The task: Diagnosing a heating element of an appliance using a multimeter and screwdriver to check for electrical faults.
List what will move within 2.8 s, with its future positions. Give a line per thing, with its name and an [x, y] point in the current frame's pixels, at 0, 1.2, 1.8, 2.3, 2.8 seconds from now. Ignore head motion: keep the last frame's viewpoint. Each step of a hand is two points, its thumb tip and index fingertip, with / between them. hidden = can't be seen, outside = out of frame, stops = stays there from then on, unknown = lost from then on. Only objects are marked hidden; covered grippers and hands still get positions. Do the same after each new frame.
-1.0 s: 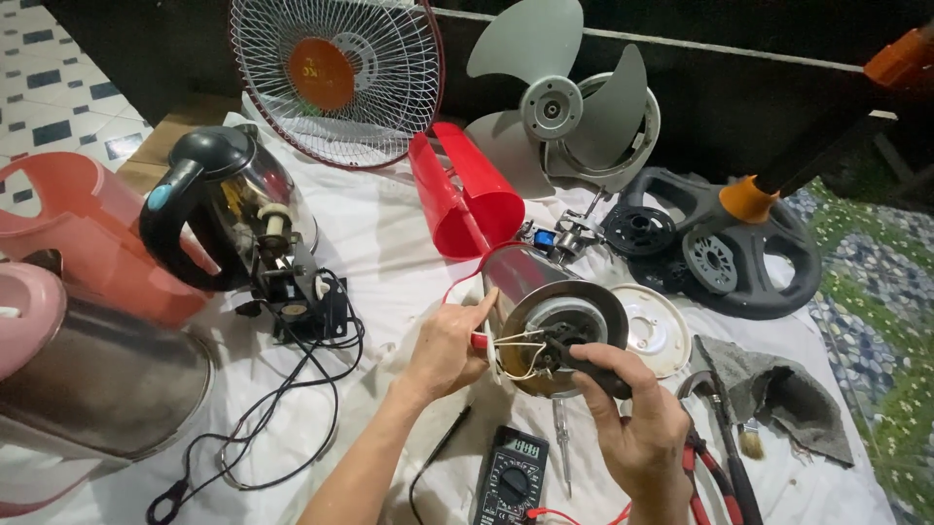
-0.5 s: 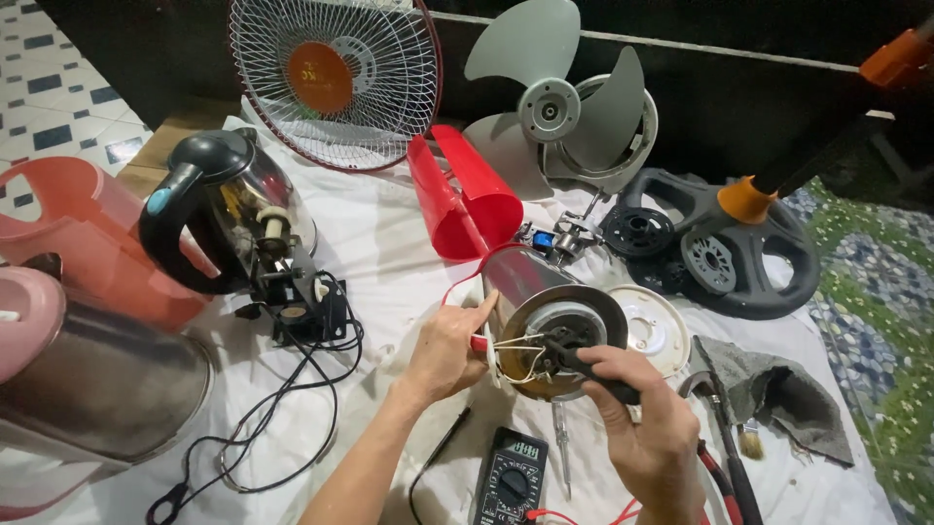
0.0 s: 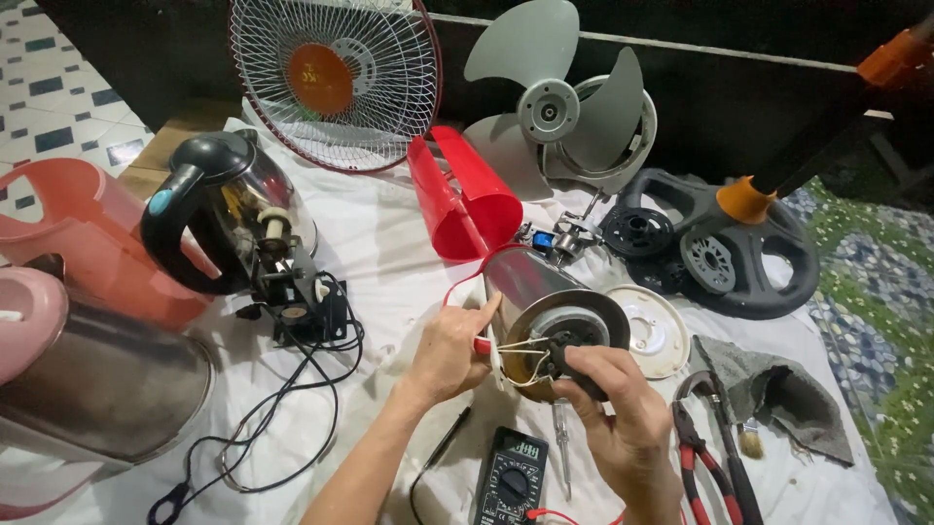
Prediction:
black-handled screwdriver: [575, 373] [618, 376] [638, 361] [636, 358] [632, 357]
right hand: [561, 388]/[574, 355] [615, 395]/[634, 372] [656, 366]/[657, 351] [641, 370]/[653, 347] [634, 370]/[646, 348]

